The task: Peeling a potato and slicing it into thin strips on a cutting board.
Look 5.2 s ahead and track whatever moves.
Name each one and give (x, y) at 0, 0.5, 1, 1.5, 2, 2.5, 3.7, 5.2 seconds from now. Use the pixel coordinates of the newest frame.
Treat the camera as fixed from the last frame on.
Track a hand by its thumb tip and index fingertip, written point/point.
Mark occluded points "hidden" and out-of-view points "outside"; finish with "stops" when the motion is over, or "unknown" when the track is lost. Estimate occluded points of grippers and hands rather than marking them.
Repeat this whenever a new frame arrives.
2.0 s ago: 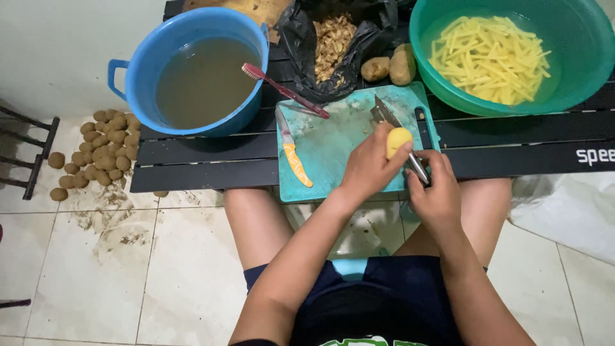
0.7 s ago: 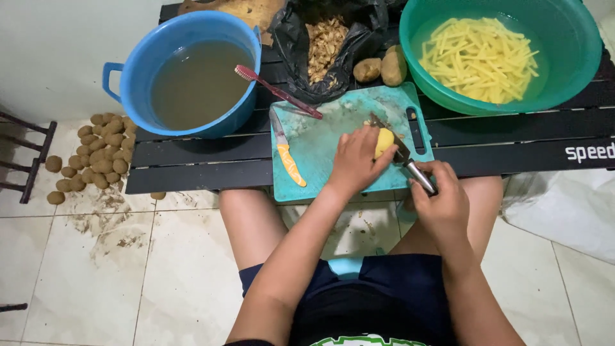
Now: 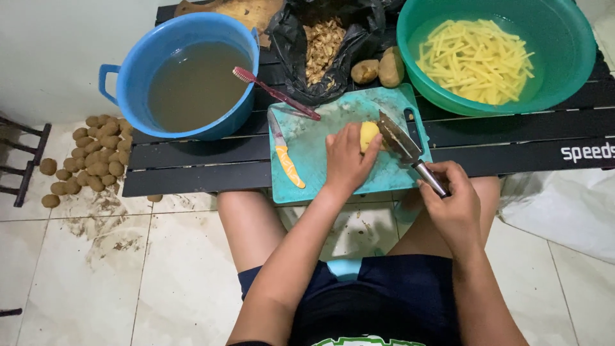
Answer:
steel peeler knife: (412, 155) (385, 167) (386, 150) (389, 146) (401, 157) (392, 144) stops
orange-handled knife: (282, 149) (282, 149) (282, 149) (282, 149) (282, 149) (282, 149) (320, 159) (345, 159)
peeled potato: (369, 136) (326, 125) (318, 125) (315, 125) (315, 126) (315, 125) (276, 153) (319, 152)
small pile of potato peels: (388, 142) (388, 142) (377, 129) (383, 128) (383, 128) (389, 127) stops
left hand: (382, 139)/(363, 132) (325, 125)/(321, 121) (312, 124)/(314, 124) (310, 123)/(313, 123) (310, 123)/(314, 124) (310, 123)/(314, 123) (297, 161)/(283, 135) (332, 165)/(320, 146)
right hand: (420, 182)/(426, 168) (397, 191)/(398, 177) (396, 173)/(399, 163) (400, 169)/(402, 157) (414, 180)/(417, 168) (401, 165)/(406, 152) (328, 178)/(329, 157) (354, 175)/(350, 160)

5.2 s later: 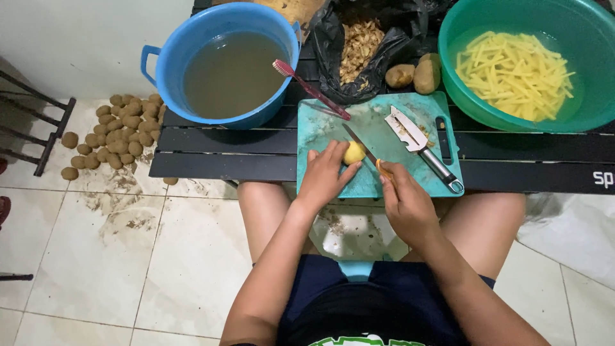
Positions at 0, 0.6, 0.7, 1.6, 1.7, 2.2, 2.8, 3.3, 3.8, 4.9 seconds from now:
orange-handled knife: (375, 161) (376, 163) (375, 163) (375, 165) (374, 169) (373, 169) (369, 166) (370, 172) (375, 175) (379, 188)
left hand: (360, 166)/(349, 146) (367, 169)/(346, 142) (357, 144)/(337, 123) (395, 95)/(401, 69) (396, 91)/(401, 64) (390, 90)/(395, 64) (385, 103)/(390, 88) (391, 116)/(391, 105) (393, 120)/(388, 119) (391, 145)/(394, 129)
right hand: (385, 179)/(381, 164) (382, 181)/(376, 167) (383, 181)/(377, 167) (382, 189)/(376, 169) (379, 191)/(375, 172) (379, 191)/(374, 175) (370, 187)/(369, 167) (372, 189)/(373, 183) (375, 188)/(381, 192) (382, 203)/(384, 206)

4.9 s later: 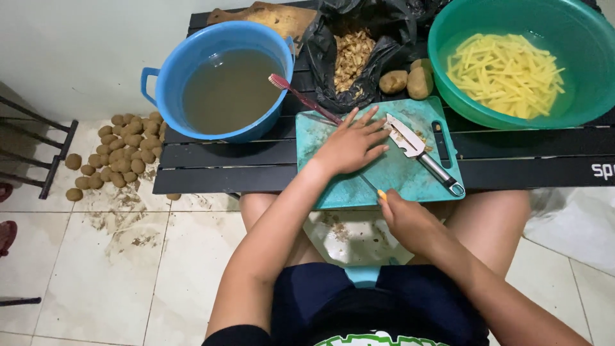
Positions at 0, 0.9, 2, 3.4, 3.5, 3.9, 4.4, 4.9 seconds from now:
orange-handled knife: (379, 192) (401, 190) (345, 155) (381, 179) (380, 179) (377, 180) (375, 183) (391, 197)
peeled potato: hidden (329, 176) (339, 179) (356, 165) stops
peeled potato half: hidden (352, 146) (325, 149) (335, 129) stops
left hand: (388, 149)/(391, 133) (334, 176)/(324, 165) (342, 195)/(336, 170) (359, 178)/(351, 159) stops
right hand: (383, 206)/(385, 209) (405, 195)/(406, 211) (350, 166)/(347, 156) (388, 192)/(387, 183) (388, 192)/(388, 184) (376, 196)/(380, 194) (373, 195)/(380, 200) (388, 204)/(396, 214)

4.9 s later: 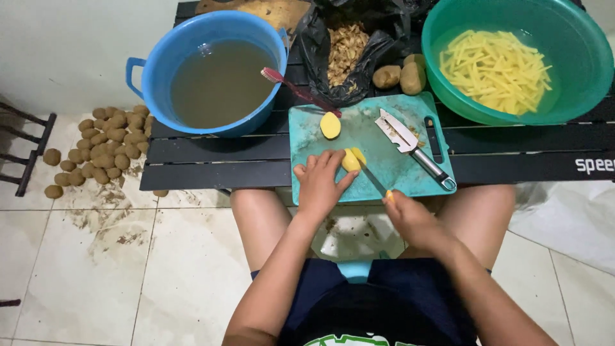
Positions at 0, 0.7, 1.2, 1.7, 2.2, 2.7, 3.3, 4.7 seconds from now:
orange-handled knife: (385, 193) (373, 182) (371, 183) (374, 191) (389, 191) (369, 182) (366, 184) (378, 192)
peeled potato: (350, 161) (350, 162) (349, 162) (348, 162) (346, 164) (347, 162) (347, 163) (331, 166)
potato slice: hidden hidden hidden (353, 158) (360, 162) (367, 156) stops
left hand: (357, 176)/(344, 155) (353, 175)/(343, 157) (354, 174)/(344, 156) (354, 174)/(343, 157) (351, 174)/(343, 157) (352, 173)/(341, 160) (350, 175)/(341, 160) (336, 171)/(327, 169)
right hand: (383, 201)/(391, 211) (373, 194)/(381, 195) (367, 197)/(376, 183) (372, 198)/(377, 204) (392, 191)/(389, 207) (369, 192)/(374, 197) (362, 191)/(369, 184) (375, 201)/(383, 211)

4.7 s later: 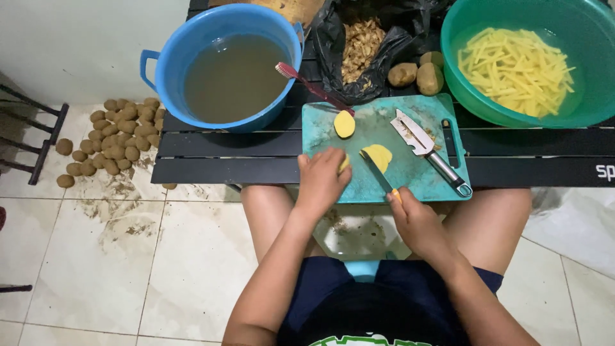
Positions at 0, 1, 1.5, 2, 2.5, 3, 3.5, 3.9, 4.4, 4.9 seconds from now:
orange-handled knife: (391, 191) (375, 185) (373, 187) (372, 187) (394, 204) (403, 195) (397, 193) (390, 203) stops
right hand: (389, 201)/(396, 211) (378, 196)/(385, 203) (376, 201)/(382, 202) (371, 198)/(379, 196) (395, 213)/(401, 223) (401, 202)/(405, 215) (399, 203)/(398, 199) (398, 216)/(394, 205) (403, 222)/(394, 206) (401, 220)/(393, 206)

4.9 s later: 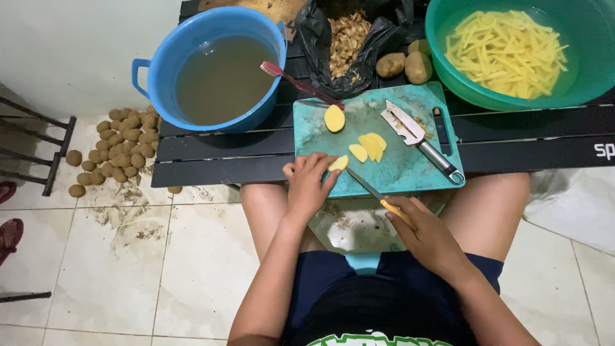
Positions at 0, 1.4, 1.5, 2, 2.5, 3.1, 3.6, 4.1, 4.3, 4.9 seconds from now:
orange-handled knife: (381, 199) (402, 187) (399, 188) (395, 189) (394, 187) (400, 187) (395, 190) (394, 190) (393, 188) (399, 190)
right hand: (390, 210)/(382, 197) (415, 193)/(402, 181) (410, 197)/(399, 183) (406, 201)/(399, 188) (406, 198)/(398, 186) (410, 189)/(402, 182) (402, 200)/(396, 187) (402, 198)/(397, 186) (402, 198)/(396, 187) (411, 191)/(402, 185)

